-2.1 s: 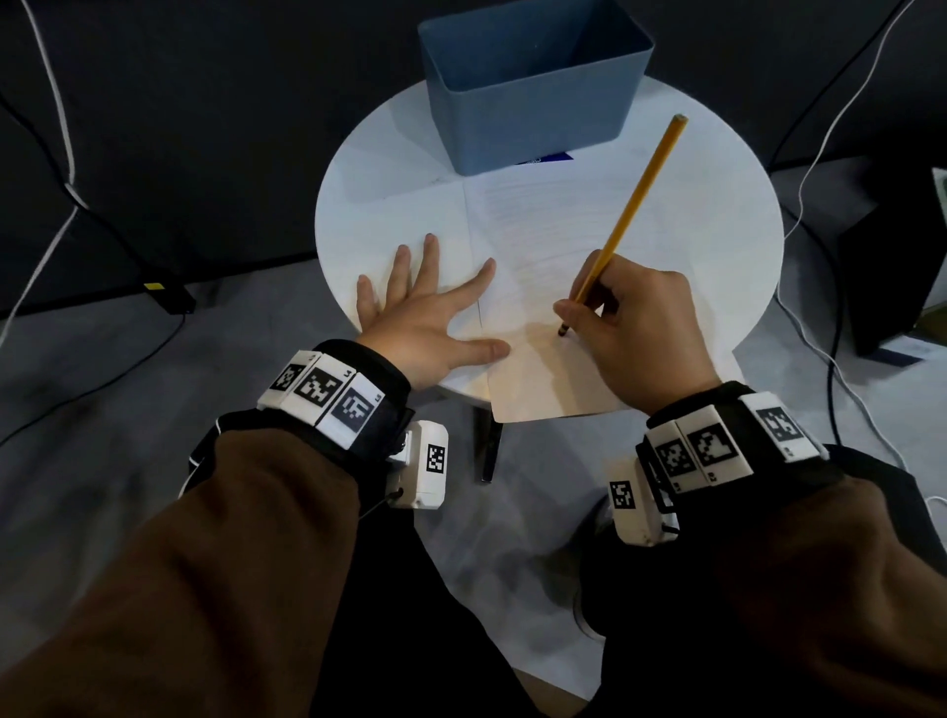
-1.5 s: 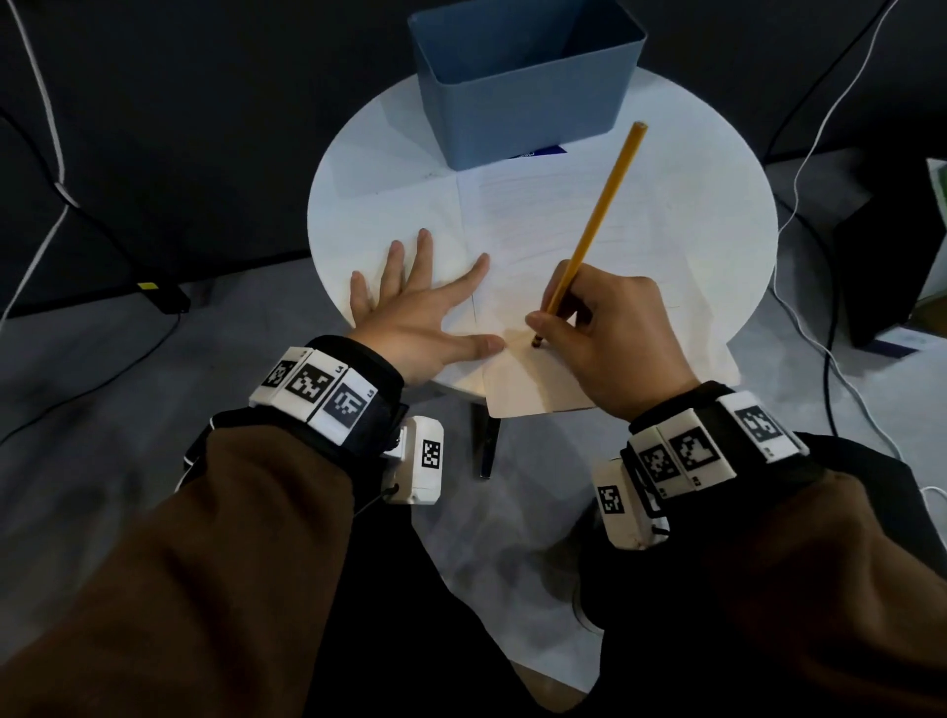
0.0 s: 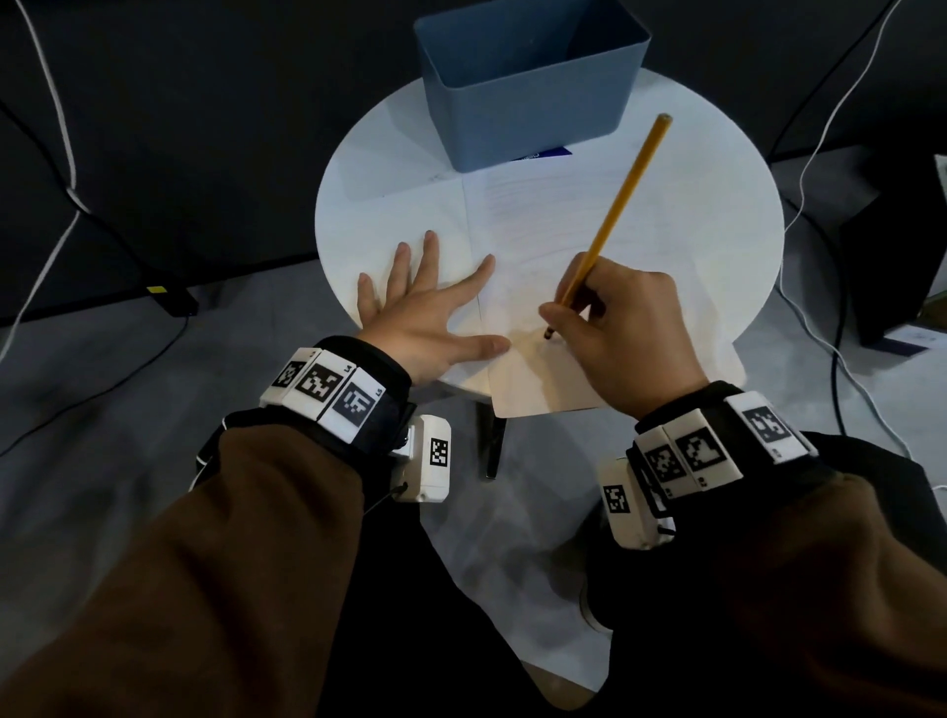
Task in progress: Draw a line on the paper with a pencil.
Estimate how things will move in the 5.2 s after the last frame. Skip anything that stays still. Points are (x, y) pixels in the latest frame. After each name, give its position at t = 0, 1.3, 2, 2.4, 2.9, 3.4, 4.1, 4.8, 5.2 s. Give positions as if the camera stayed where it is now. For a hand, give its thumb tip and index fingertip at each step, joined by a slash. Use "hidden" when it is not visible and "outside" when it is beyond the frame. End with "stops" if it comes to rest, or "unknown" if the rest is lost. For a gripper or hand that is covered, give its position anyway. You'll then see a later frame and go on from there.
yellow pencil: (607, 227) (648, 209) (665, 210) (690, 207) (829, 186) (818, 185) (552, 247) (564, 238) (570, 231)
left hand: (511, 339)/(491, 254) (510, 341)/(491, 256) (509, 342)/(492, 257) (505, 330)/(492, 254) (549, 311)/(542, 244) (518, 302)/(513, 245) (523, 327)/(500, 249) stops
right hand: (545, 303)/(559, 310) (579, 283)/(596, 292) (602, 281)/(616, 288) (622, 274)/(635, 285) (705, 241)/(714, 257) (693, 239)/(703, 254) (501, 320)/(520, 325) (510, 314)/(527, 319) (515, 311)/(532, 316)

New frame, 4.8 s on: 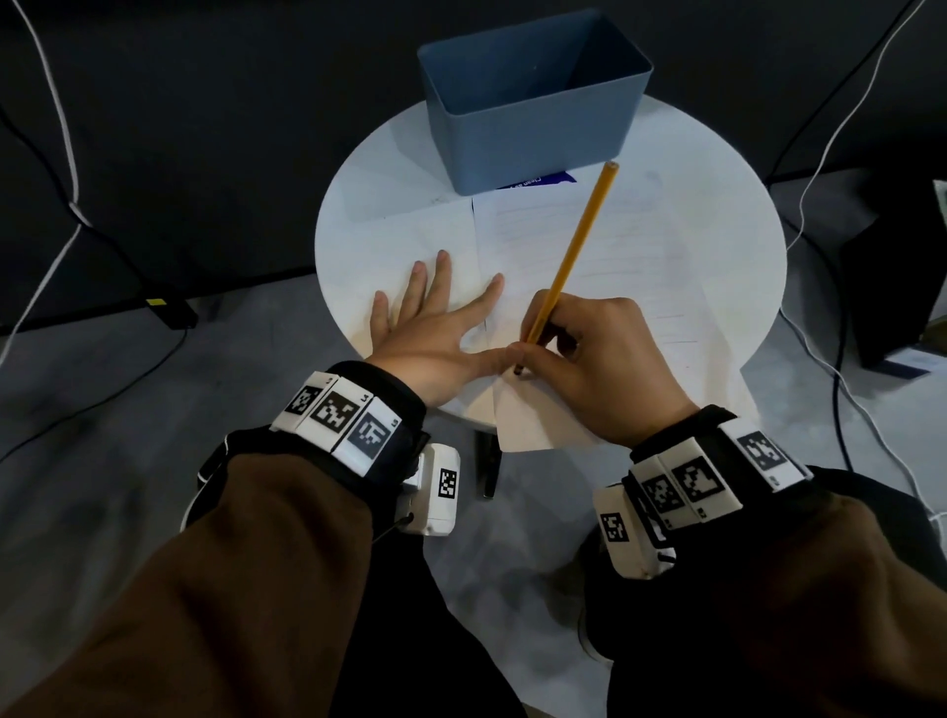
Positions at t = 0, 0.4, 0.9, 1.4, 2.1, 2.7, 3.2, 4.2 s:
yellow pencil: (565, 268) (571, 262) (570, 278) (579, 272) (658, 242) (626, 244) (641, 236) (662, 244)
right hand: (510, 344)/(527, 349) (515, 340)/(531, 345) (514, 351)/(536, 359) (522, 343)/(541, 350) (584, 312)/(597, 322) (553, 322)/(570, 328) (565, 313)/(581, 324) (582, 316)/(601, 328)

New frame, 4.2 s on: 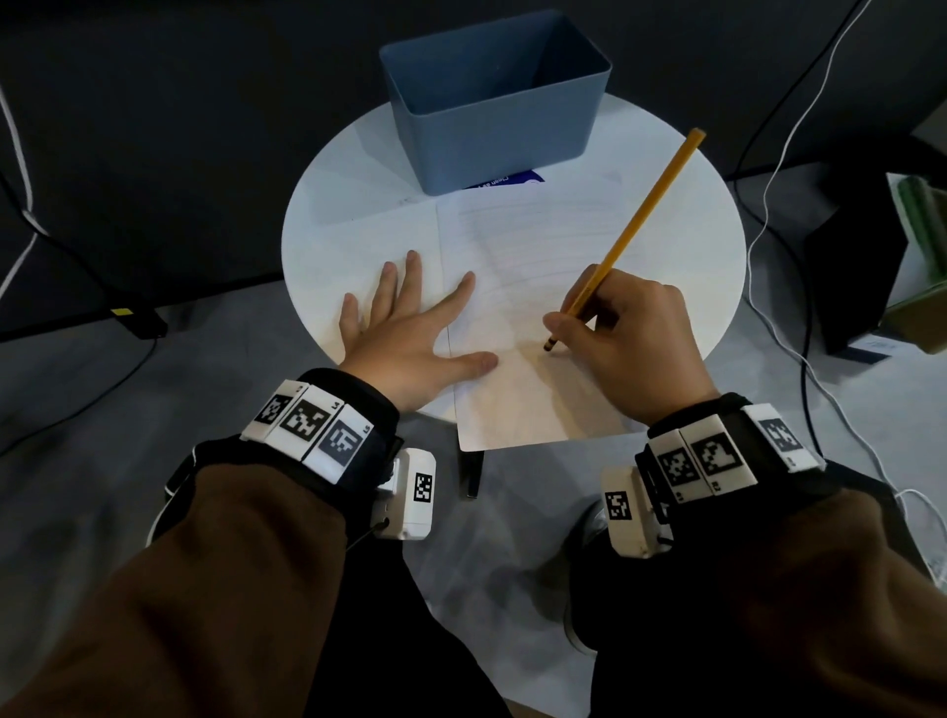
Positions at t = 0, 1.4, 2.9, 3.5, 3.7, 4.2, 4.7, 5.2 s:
yellow pencil: (623, 240) (598, 250) (598, 253) (644, 233) (605, 247) (612, 246) (606, 244) (648, 235)
right hand: (549, 312)/(568, 324) (532, 322)/(549, 330) (536, 321)/(552, 330) (575, 304)/(588, 313) (544, 317)/(558, 323) (549, 314)/(563, 322) (552, 311)/(565, 318) (583, 302)/(596, 313)

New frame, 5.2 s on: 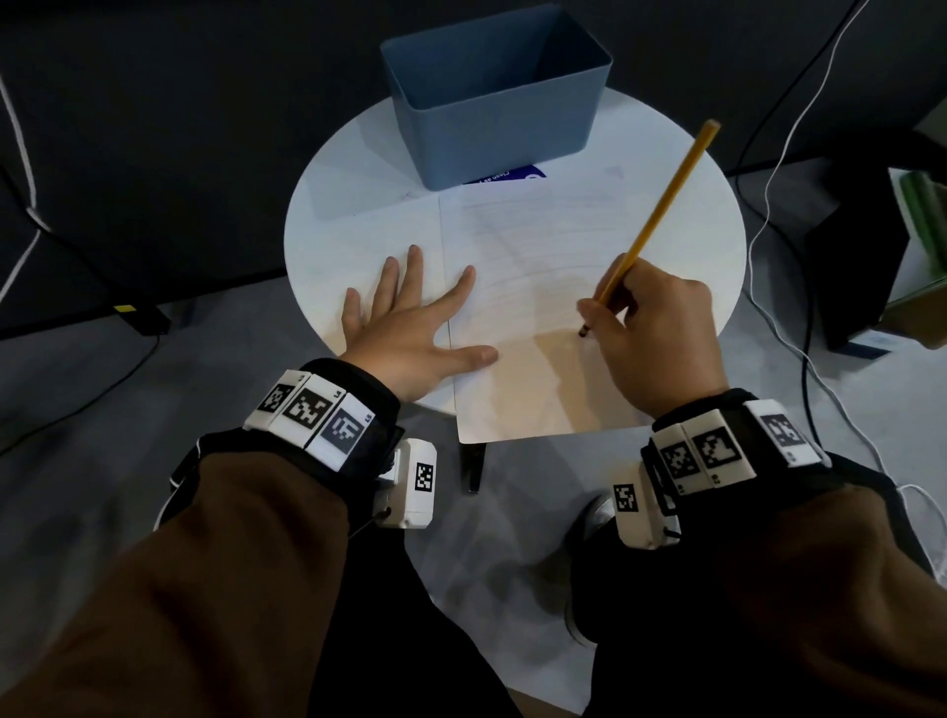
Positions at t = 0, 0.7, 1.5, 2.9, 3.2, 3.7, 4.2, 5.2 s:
yellow pencil: (648, 228) (634, 241) (708, 236) (677, 244) (686, 242) (655, 249) (670, 241) (676, 237)
right hand: (583, 296)/(596, 306) (567, 306)/(581, 316) (610, 289)/(622, 303) (597, 300)/(608, 308) (614, 299)/(624, 310) (591, 307)/(603, 319) (600, 299)/(612, 310) (605, 298)/(617, 309)

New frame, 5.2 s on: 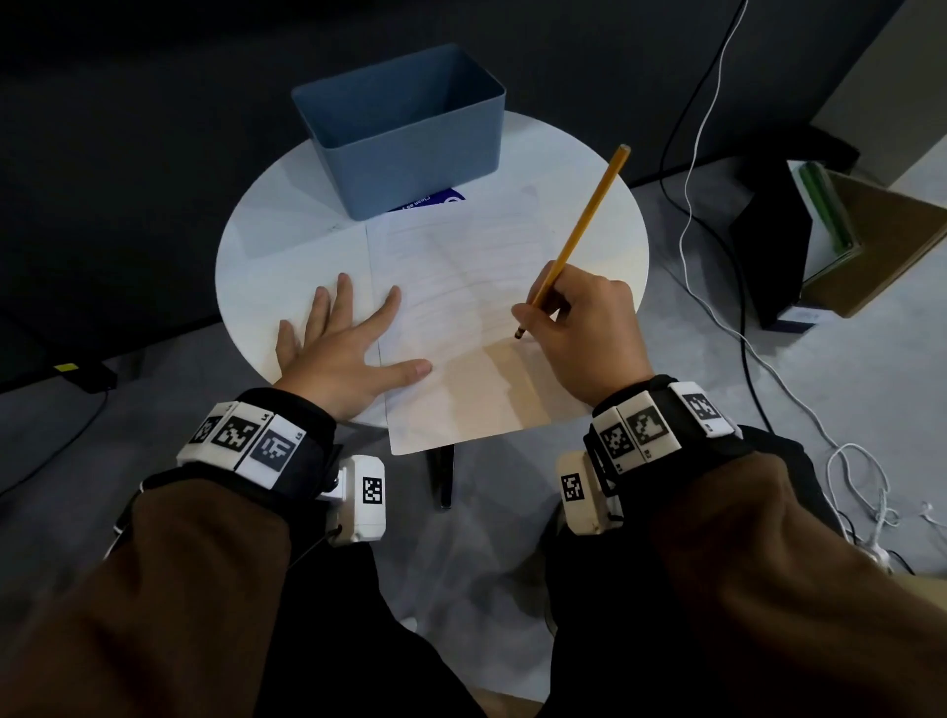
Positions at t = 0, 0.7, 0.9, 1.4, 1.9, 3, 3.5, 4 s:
yellow pencil: (571, 241) (586, 238) (567, 248) (586, 241) (607, 236) (566, 250) (565, 246) (609, 234)
right hand: (520, 303)/(531, 312) (535, 299)/(548, 307) (517, 310)/(530, 318) (537, 303)/(550, 313) (553, 297)/(564, 307) (516, 314)/(529, 321) (518, 308)/(532, 316) (554, 299)/(567, 307)

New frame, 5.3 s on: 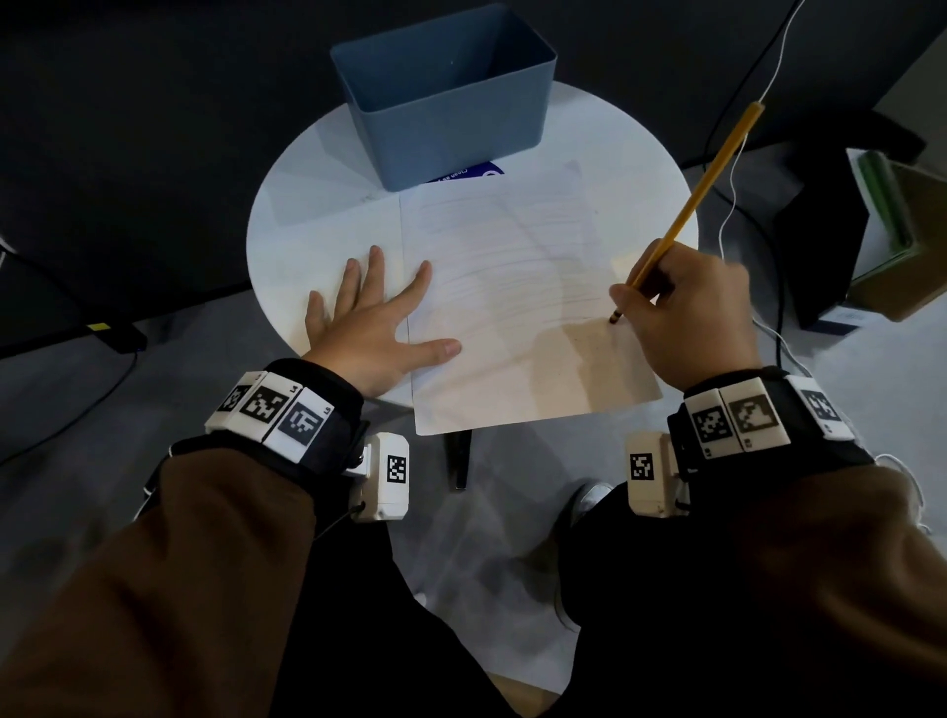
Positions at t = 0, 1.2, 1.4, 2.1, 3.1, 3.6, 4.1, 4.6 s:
yellow pencil: (685, 213) (683, 212) (663, 221) (671, 217) (645, 241) (662, 233) (637, 245) (659, 237)
right hand: (616, 280)/(630, 289) (617, 280)/(628, 289) (598, 285)/(612, 294) (605, 285)/(617, 293) (588, 315)/(604, 323) (596, 305)/(613, 316) (578, 317)/(596, 325) (600, 311)/(616, 319)

